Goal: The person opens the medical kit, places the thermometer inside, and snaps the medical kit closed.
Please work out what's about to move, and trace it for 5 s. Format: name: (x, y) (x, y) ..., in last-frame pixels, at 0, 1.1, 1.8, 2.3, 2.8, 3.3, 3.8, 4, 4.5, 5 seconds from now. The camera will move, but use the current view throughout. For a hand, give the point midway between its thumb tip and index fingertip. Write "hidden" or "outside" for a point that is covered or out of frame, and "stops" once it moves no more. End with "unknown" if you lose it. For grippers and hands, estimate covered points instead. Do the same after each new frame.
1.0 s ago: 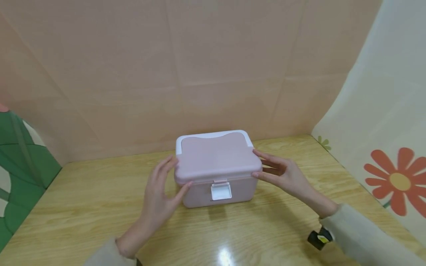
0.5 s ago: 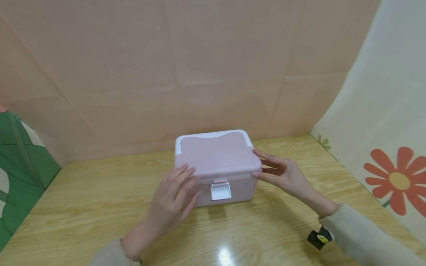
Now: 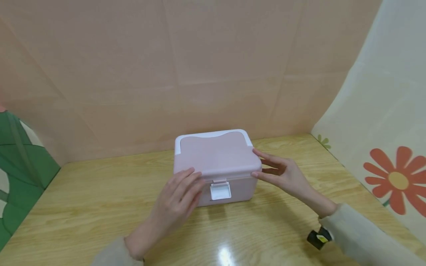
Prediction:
left hand: (210, 186) (217, 192) (218, 192) (220, 195) (220, 194) (223, 191) (222, 186) (222, 184) (223, 184) (225, 187)

